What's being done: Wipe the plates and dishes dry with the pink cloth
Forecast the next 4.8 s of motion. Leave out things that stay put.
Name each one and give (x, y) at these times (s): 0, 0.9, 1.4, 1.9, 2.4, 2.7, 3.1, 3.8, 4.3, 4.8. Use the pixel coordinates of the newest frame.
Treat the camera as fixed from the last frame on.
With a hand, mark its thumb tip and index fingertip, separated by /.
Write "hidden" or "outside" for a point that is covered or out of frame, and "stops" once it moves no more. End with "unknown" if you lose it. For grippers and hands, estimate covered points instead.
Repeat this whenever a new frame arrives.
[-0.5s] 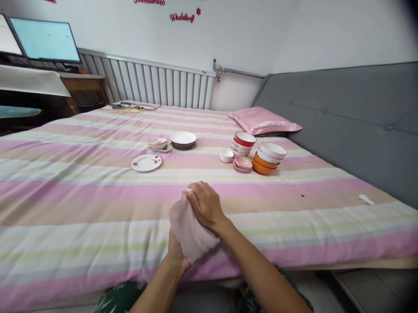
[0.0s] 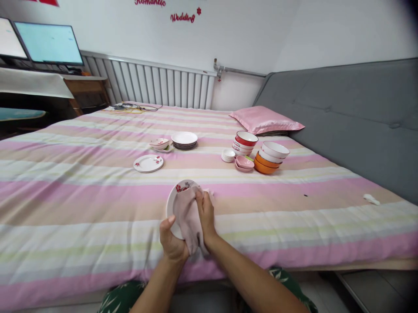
pink cloth: (190, 217) (217, 212) (208, 220) (196, 221) (188, 227) (207, 212) (207, 220) (191, 229) (216, 215) (203, 211)
white plate with red flowers: (180, 207) (202, 207) (199, 228) (182, 206) (178, 203) (192, 195) (201, 227) (182, 204) (200, 195) (188, 210)
left hand: (174, 214)/(187, 195) (196, 201)/(195, 208) (186, 199)/(186, 215) (165, 197)/(173, 209) (156, 209)/(167, 202) (170, 195)/(179, 191) (192, 201)/(197, 202) (163, 201)/(170, 204) (181, 194)/(186, 193) (183, 196)/(184, 199)
right hand: (199, 193)/(195, 198) (214, 186)/(213, 188) (200, 198)/(204, 201) (199, 191)/(201, 200) (200, 198)/(199, 207) (211, 182)/(212, 188) (203, 198)/(208, 202) (201, 199)/(201, 205) (216, 182)/(215, 187) (203, 189)/(202, 194)

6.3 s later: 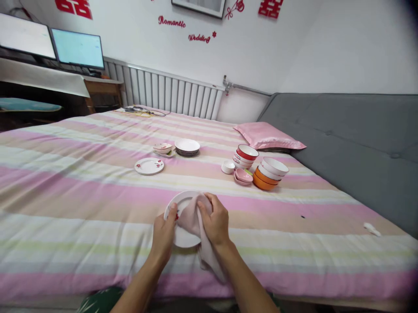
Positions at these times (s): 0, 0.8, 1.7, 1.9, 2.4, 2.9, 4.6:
pink cloth: (199, 228) (195, 237) (201, 238) (213, 234) (205, 241) (186, 239) (232, 202)
white plate with red flowers: (184, 219) (182, 221) (190, 207) (195, 212) (185, 225) (178, 216) (173, 214)
right hand: (203, 203)/(203, 197) (200, 205)/(201, 212) (210, 203)/(210, 206) (214, 198)/(213, 200) (202, 205)/(201, 208) (199, 214)/(199, 219) (253, 192)/(255, 188)

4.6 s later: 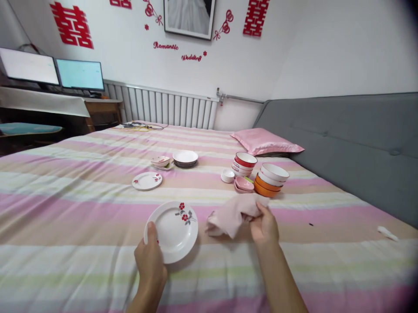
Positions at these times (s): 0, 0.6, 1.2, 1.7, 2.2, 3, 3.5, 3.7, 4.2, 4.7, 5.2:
pink cloth: (234, 214) (231, 215) (233, 218) (212, 230) (196, 239) (209, 226) (213, 242) (205, 243) (203, 234) (209, 230) (196, 225)
white plate with red flowers: (172, 231) (171, 228) (192, 241) (182, 247) (183, 249) (185, 252) (186, 244) (190, 236) (174, 248) (179, 253) (187, 242)
left hand: (152, 223)/(159, 228) (160, 225)/(162, 225) (190, 260)/(195, 232) (186, 268)/(174, 235) unknown
right hand: (255, 201)/(256, 197) (238, 207)/(242, 201) (241, 210)/(243, 204) (193, 248)/(188, 228) (170, 278)/(163, 255) (184, 232)/(181, 225) (196, 256)/(195, 237) (193, 269)/(185, 253) (175, 259)/(168, 248) (179, 233)/(175, 224) (188, 221)/(198, 217)

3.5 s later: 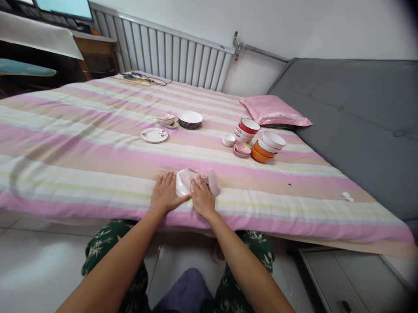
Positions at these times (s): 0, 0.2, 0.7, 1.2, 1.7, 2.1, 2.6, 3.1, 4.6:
pink cloth: (206, 182) (200, 181) (199, 176) (203, 175) (193, 171) (204, 158) (210, 147) (213, 144) (210, 148)
white plate with red flowers: (185, 182) (188, 177) (176, 184) (180, 186) (186, 181) (193, 160) (199, 142) (197, 138) (196, 148)
left hand: (190, 195)/(175, 174) (189, 196)/(176, 175) (184, 194)/(173, 176) (189, 194)/(171, 174) (188, 192)/(175, 173) (193, 166)/(184, 148) (202, 138)/(199, 139) (198, 137)/(195, 137) (199, 147)/(198, 144)
right hand: (193, 189)/(192, 178) (190, 195)/(184, 186) (177, 188)/(172, 183) (180, 174)/(176, 169) (187, 167)/(195, 167) (201, 148)/(204, 151) (214, 130)/(209, 133) (212, 127)/(206, 127) (203, 139)/(199, 139)

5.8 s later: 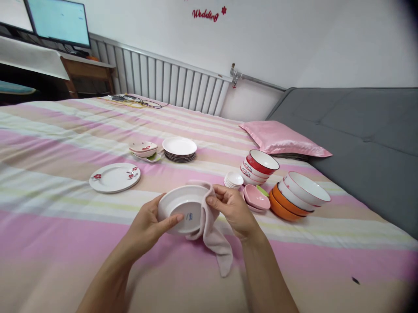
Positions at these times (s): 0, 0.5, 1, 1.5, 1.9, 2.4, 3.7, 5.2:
pink cloth: (212, 228) (211, 240) (208, 227) (203, 228) (212, 230) (213, 238) (192, 214) (188, 222)
white plate with red flowers: (184, 210) (184, 233) (190, 193) (180, 193) (187, 207) (186, 235) (153, 220) (173, 206)
left hand: (183, 217)/(183, 197) (187, 233)/(195, 209) (183, 204)/(179, 192) (175, 199)/(169, 181) (183, 212)/(182, 191) (188, 229)/(194, 200) (141, 197)/(165, 195) (145, 242)/(136, 208)
right hand: (205, 197)/(198, 192) (192, 216)/(192, 222) (214, 183)/(213, 178) (207, 187)/(205, 182) (208, 193)/(204, 189) (196, 209)/(198, 216) (144, 247)/(146, 203) (140, 250)/(135, 210)

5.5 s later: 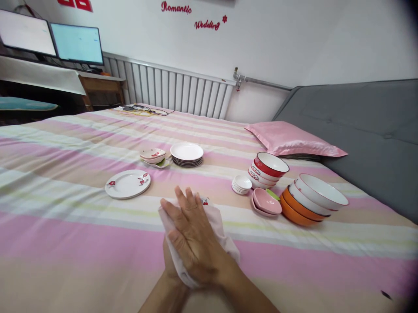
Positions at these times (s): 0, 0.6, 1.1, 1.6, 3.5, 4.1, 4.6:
pink cloth: (210, 228) (203, 243) (184, 233) (183, 222) (201, 256) (220, 249) (212, 245)
white plate with red flowers: (199, 213) (186, 234) (162, 220) (164, 214) (185, 209) (194, 232) (187, 220)
left hand: (176, 219)/(186, 198) (176, 214)/(194, 208) (142, 210)/(159, 194) (131, 232)/(129, 213) unknown
right hand: (170, 235)/(164, 202) (197, 204)/(200, 181) (176, 224)/(171, 205) (139, 273)/(134, 232) (208, 194)/(206, 200) (202, 207)/(201, 204) (199, 199)/(203, 203)

